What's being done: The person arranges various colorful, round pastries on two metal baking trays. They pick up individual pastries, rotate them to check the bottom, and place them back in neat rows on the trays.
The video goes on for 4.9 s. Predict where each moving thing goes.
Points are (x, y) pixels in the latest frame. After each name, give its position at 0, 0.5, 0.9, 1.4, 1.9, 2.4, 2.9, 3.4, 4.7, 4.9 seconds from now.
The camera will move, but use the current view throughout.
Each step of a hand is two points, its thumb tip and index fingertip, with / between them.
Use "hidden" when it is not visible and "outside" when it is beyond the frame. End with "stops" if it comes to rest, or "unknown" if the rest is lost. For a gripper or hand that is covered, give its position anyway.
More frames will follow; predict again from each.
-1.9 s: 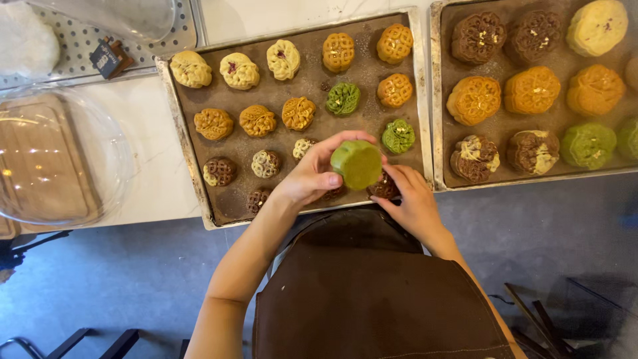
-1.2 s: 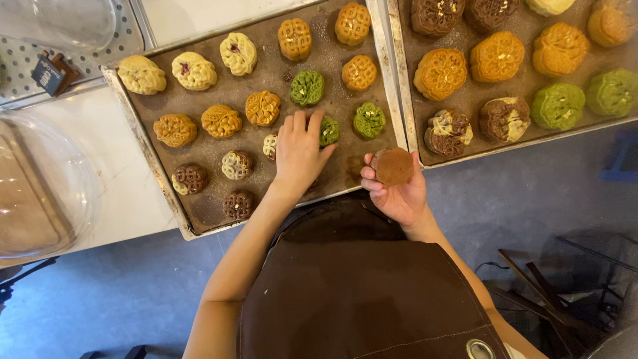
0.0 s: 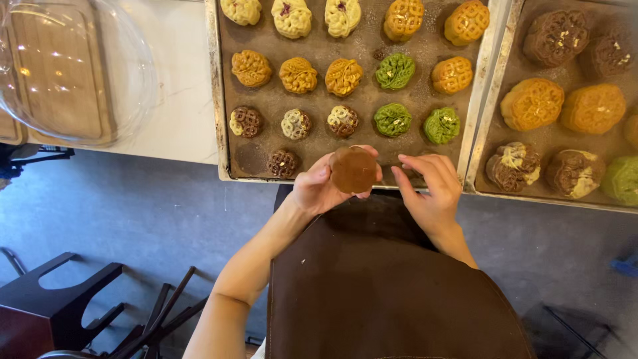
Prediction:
small chocolate mooncake: (354, 170) (376, 166) (381, 174) stops
small brown and cream marbled mooncake: (343, 121) (343, 121) (343, 121) (348, 124) (336, 132) (346, 168) (359, 157) (336, 155) (351, 134) (355, 141)
left hand: (322, 170)/(376, 151) (377, 186)/(386, 145) (357, 139)/(347, 101) (350, 143)/(353, 104) (350, 153)/(335, 113) (312, 164)/(362, 141) (334, 144)/(360, 138) (315, 136)/(349, 149) (359, 148)/(344, 118) (334, 133)/(324, 111)
right hand: (395, 169)/(404, 156) (427, 157)/(434, 154) (417, 157)/(423, 155) (412, 155)/(418, 153) (415, 153)/(420, 151) (405, 152)/(409, 149) (356, 178)/(366, 154) (356, 155)/(348, 146) (348, 107)/(336, 65) (350, 104)/(344, 61)

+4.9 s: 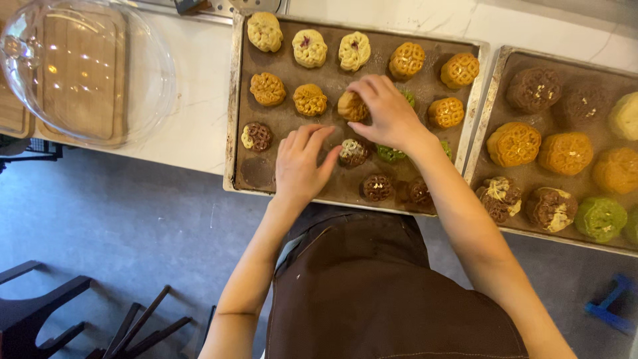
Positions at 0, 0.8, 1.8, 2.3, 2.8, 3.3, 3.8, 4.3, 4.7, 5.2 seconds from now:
small golden mooncake: (353, 106) (381, 137) (363, 114) stops
small cream mooncake: (354, 51) (354, 51) (358, 56) (356, 60) (369, 98) (373, 67) stops
small cream mooncake: (309, 48) (309, 48) (309, 48) (309, 48) (309, 48) (309, 48) (333, 56) (359, 88) (335, 53) (330, 52)
left hand: (338, 148)/(331, 128) (392, 162)/(371, 139) (361, 82)/(357, 32) (355, 82)/(366, 36) (342, 106)/(384, 68) (380, 87)/(374, 36) (338, 81)/(332, 33) (330, 81)/(367, 68) (340, 71)/(333, 25) (325, 122)/(323, 83)
right hand: (352, 124)/(350, 86) (401, 155)/(384, 113) (355, 134)/(369, 99) (347, 127)/(369, 84) (367, 121)/(383, 94) (412, 122)/(420, 107) (410, 125)/(420, 110) (394, 132)/(404, 117) stops

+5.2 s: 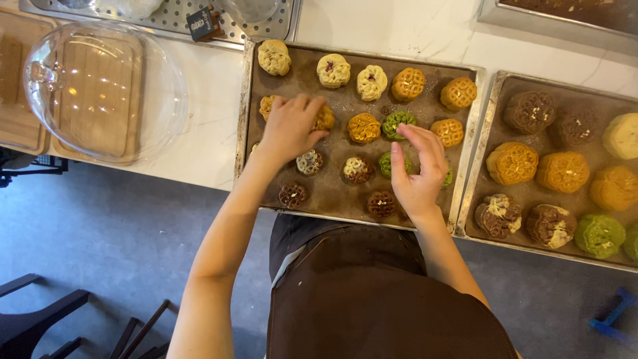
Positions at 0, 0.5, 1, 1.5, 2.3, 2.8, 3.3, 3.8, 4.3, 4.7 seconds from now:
small chocolate mooncake: (292, 195) (292, 195) (292, 195) (292, 195) (292, 195) (292, 195) (292, 195) (292, 196) (292, 197) (311, 189)
small brown and cream marbled mooncake: (310, 162) (310, 162) (310, 162) (310, 162) (307, 156) (306, 159) (284, 159) (303, 185) (309, 150) (305, 150)
small golden mooncake: (321, 118) (352, 146) (331, 143) (321, 117) (318, 107) stops
left hand: (326, 135)/(324, 99) (328, 139)/(359, 126) (313, 136)/(339, 123) (330, 130)/(320, 96) (316, 171)/(308, 140) (314, 172)/(304, 140) (283, 174)/(283, 134) (280, 194)/(311, 154) (316, 165)/(312, 133) (309, 159)/(306, 131)
right hand: (395, 143)/(402, 127) (343, 183)/(344, 160) (336, 168)/(347, 124) (357, 153)/(363, 124) (358, 168)/(361, 148) (324, 204)/(319, 191) (319, 210)/(314, 194) (308, 215)/(301, 190) (296, 212)/(284, 188) (308, 209)/(315, 170)

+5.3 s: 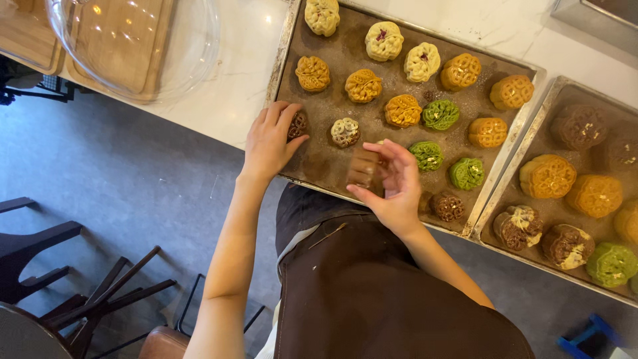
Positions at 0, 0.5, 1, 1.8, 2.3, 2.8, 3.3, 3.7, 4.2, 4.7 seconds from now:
small chocolate mooncake: (366, 170) (371, 169) (358, 175) (351, 175) (343, 178) stops
small brown and cream marbled mooncake: (295, 125) (274, 134) (292, 141) (305, 151) (302, 159) stops
small golden mooncake: (313, 73) (313, 73) (313, 73) (313, 73) (313, 73) (294, 75) (303, 102) (305, 125) stops
small cream mooncake: (322, 16) (322, 16) (322, 16) (322, 16) (322, 16) (322, 16) (322, 16) (319, 15) (303, 10) (342, 107)
left hand: (304, 139)/(297, 106) (289, 143)/(268, 117) (301, 155)/(289, 125) (311, 163)/(312, 122) (299, 110)/(289, 66) (310, 93)/(295, 56) (317, 119)/(303, 85) (326, 44)/outside outside (319, 100)/(353, 75)
right hand: (349, 189)/(384, 143) (362, 188)/(379, 154) (375, 181)/(361, 151) (345, 188)/(349, 152) (353, 190)/(366, 152) (359, 187)/(374, 153) (356, 190)/(367, 155) (355, 190)/(368, 156) (352, 189)/(365, 153) (340, 145)/(346, 111)

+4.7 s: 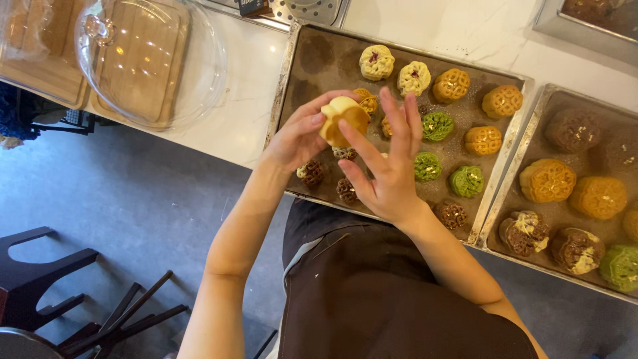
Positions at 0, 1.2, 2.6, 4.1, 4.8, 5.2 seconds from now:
small cream mooncake: (343, 122) (337, 102) (337, 102) (337, 102) hidden hidden
left hand: (321, 117)/(352, 94) (314, 143)/(319, 130) (526, 321)/(529, 317) (531, 316)/(521, 311) (502, 271)/(490, 284) (545, 242)/(549, 230)
right hand: (343, 157)/(346, 125) (479, 208)/(481, 209) outside outside outside (615, 262)/outside

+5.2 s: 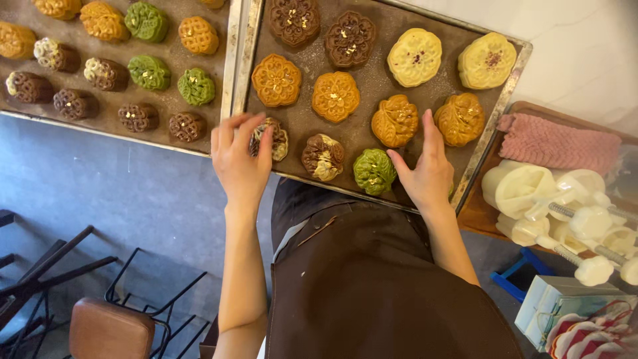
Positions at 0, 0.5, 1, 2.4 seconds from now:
left hand: (269, 130)/(261, 114) (299, 109)/(268, 48) (299, 107)/(278, 44) (318, 116)/(305, 70)
right hand: (388, 153)/(431, 109) (376, 144)/(442, 90) (378, 142)/(425, 93) (436, 130)/(505, 91)

